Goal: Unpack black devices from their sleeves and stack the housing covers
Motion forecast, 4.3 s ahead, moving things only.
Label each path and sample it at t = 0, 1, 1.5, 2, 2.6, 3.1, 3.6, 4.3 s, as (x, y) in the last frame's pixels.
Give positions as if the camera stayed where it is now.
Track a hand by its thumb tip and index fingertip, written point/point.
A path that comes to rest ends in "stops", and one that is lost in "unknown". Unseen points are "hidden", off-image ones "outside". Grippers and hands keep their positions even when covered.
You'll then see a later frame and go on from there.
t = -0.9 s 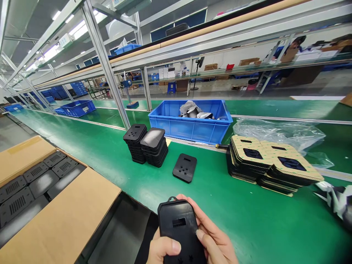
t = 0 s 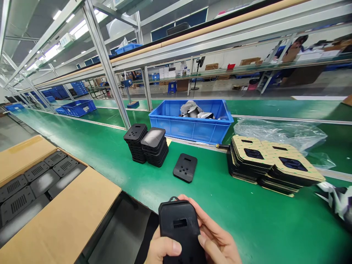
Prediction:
black housing cover: (181, 235) (182, 235) (182, 236) (179, 232) (179, 231) (180, 231) (184, 225) (186, 166)
left hand: (174, 246)/(184, 213) (176, 246)/(186, 210) (177, 247)/(188, 212) (173, 239)/(177, 197) (175, 239)/(171, 195) (172, 223)/(172, 190) (169, 201)/(189, 198) (153, 195)/(160, 185)
right hand: (199, 228)/(191, 202) (198, 225)/(189, 201) (198, 225)/(190, 201) (197, 226)/(196, 212) (219, 213)/(214, 217) unknown

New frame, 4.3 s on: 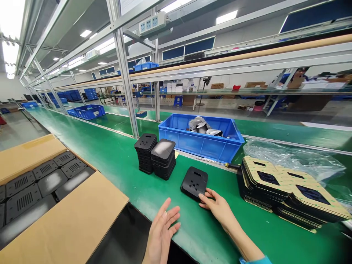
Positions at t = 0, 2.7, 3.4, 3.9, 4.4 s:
black housing cover: (195, 182) (191, 171) stops
black housing cover: (163, 148) (194, 253) (197, 254) (193, 250) (186, 248)
black and white protective film: hidden (195, 257) (197, 259) (194, 251) (188, 247)
left hand: (163, 209)/(168, 199) (184, 234)/(205, 229) (188, 232)/(211, 234) (180, 219)/(211, 232) (173, 215)/(189, 207)
right hand: (199, 192)/(201, 189) (199, 235)/(196, 238) (202, 233)/(196, 231) (202, 231)/(194, 216) (206, 254)/(196, 246)

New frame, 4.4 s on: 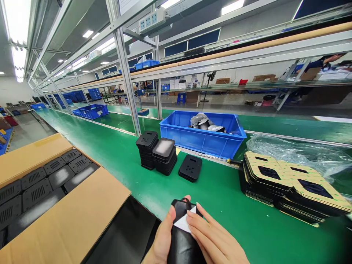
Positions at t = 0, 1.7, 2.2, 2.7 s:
black housing cover: (183, 235) (151, 189) (170, 201) (192, 208)
left hand: (171, 206)/(188, 199) (151, 179)/(149, 165) (156, 179)/(170, 174) (170, 184)/(190, 186)

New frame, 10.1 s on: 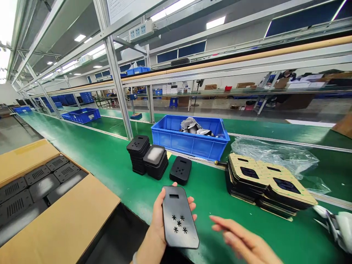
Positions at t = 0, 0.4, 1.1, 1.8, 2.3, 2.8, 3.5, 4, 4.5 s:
black housing cover: (179, 217) (183, 174) (180, 163) (181, 166) stops
black housing cover: (155, 154) (155, 154) (155, 154) (156, 151) (161, 200) (178, 231) (184, 236) (184, 239) (179, 237)
black and white protective film: hidden hidden hidden (157, 151) (162, 200) (179, 232) (184, 238) (184, 240) (180, 238)
left hand: (165, 188)/(177, 185) (152, 190)/(163, 187) (148, 193)/(162, 192) (148, 190)/(161, 189) (145, 183)/(168, 182) (169, 204)/(187, 200) (172, 210)/(191, 204) (178, 213)/(192, 213) (171, 203)/(189, 206)
right hand: (216, 232)/(202, 218) (190, 182)/(192, 178) (166, 168)/(168, 163) (162, 156)/(162, 152) (179, 206)/(172, 200) unknown

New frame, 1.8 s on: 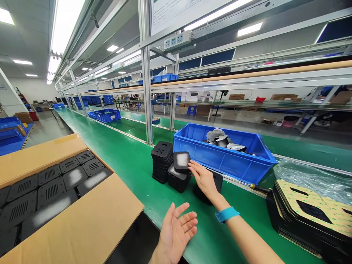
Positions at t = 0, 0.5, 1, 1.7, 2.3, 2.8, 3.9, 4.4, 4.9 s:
black housing cover: (182, 161) (193, 220) outside outside outside outside (189, 221) (187, 223) (212, 244)
black and white protective film: (182, 161) (193, 220) outside outside outside outside hidden hidden hidden
left hand: (173, 203)/(187, 205) (171, 195)/(200, 200) (207, 229)/(231, 230) (213, 239)/(234, 236) (219, 244)/(236, 248) (207, 228)/(229, 237) (175, 192)/(179, 185) (171, 193)/(178, 186) (190, 203)/(208, 205)
right hand: (188, 168)/(188, 163) (217, 233)/(207, 223) unknown

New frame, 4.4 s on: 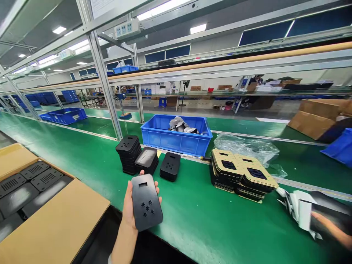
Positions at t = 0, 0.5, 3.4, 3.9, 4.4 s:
black housing cover: (147, 202) (167, 211) (167, 162) stops
black housing cover: (146, 157) (146, 157) (164, 215) (172, 226) (174, 232)
left hand: (132, 181)/(141, 173) (150, 185)/(167, 182) (153, 205)/(159, 187) (159, 200)/(177, 194) (166, 210)/(183, 205)

